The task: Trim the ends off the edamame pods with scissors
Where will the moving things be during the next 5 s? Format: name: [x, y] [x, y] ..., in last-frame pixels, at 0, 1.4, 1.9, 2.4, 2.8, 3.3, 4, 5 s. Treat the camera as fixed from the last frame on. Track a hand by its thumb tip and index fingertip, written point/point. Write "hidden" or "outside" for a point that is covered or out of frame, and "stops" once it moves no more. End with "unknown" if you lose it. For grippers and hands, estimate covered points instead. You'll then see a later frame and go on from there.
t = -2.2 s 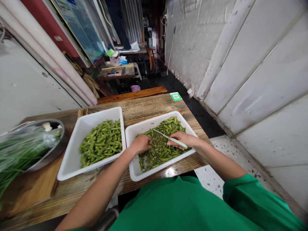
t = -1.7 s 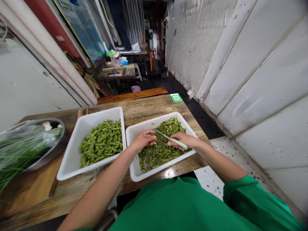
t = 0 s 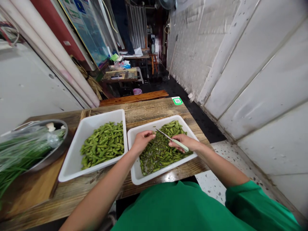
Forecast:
left hand: [156, 136]/[155, 135] [155, 137]/[152, 138] [155, 136]/[153, 137] [161, 148]/[159, 149] [163, 149]/[156, 154] [166, 156]/[171, 152] [162, 140]/[163, 141] [158, 136]/[156, 139]

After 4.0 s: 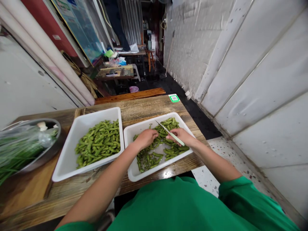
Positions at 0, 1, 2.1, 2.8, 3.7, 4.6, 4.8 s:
left hand: [159, 138]/[160, 138] [155, 133]/[153, 137] [151, 132]/[150, 133] [150, 131]/[149, 132] [153, 129]/[152, 131] [153, 130]/[150, 130] [152, 128]/[150, 130]
right hand: [166, 139]/[170, 138] [165, 142]/[173, 145] [164, 143]/[172, 146] [166, 140]/[172, 142] [165, 139]/[171, 143] [164, 140]/[170, 144] [164, 139]/[169, 145]

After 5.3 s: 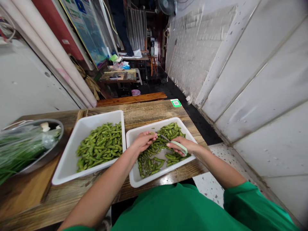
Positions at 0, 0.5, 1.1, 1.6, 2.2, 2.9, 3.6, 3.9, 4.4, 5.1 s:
left hand: [158, 135]/[156, 136] [151, 136]/[152, 138] [158, 137]/[156, 139] stops

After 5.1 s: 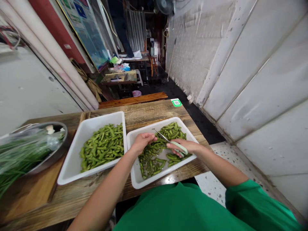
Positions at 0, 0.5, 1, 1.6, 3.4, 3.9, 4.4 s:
scissors with pale green handles: [172, 142] [171, 144] [172, 143] [171, 144] hidden hidden [164, 148]

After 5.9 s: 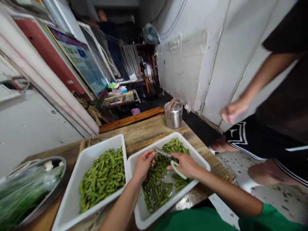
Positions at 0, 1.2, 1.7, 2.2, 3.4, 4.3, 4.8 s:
scissors with pale green handles: [172, 160] [177, 165] [177, 162] [178, 159] stops
small handful of green edamame pods: [154, 153] [158, 161] [158, 157] [153, 158] hidden hidden [158, 154]
left hand: [157, 154]/[156, 153] [162, 163]/[160, 163] [158, 157]/[155, 157] [154, 157]/[153, 154] [163, 161]/[161, 164] [167, 163]/[164, 163] [161, 154]/[159, 155]
right hand: [169, 169]/[171, 160] [174, 173]/[181, 173] [172, 164]/[178, 171] [174, 164]/[180, 167] [175, 161]/[181, 163] [176, 164]/[178, 164] [174, 160]/[179, 166]

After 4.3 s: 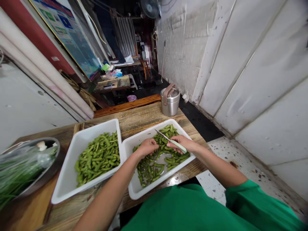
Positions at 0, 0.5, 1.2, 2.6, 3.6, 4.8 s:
left hand: [160, 147]/[157, 146] [154, 138]/[152, 139] [155, 139]/[153, 141] [156, 140]/[156, 143] [155, 138]/[154, 143] [158, 143]/[156, 145]

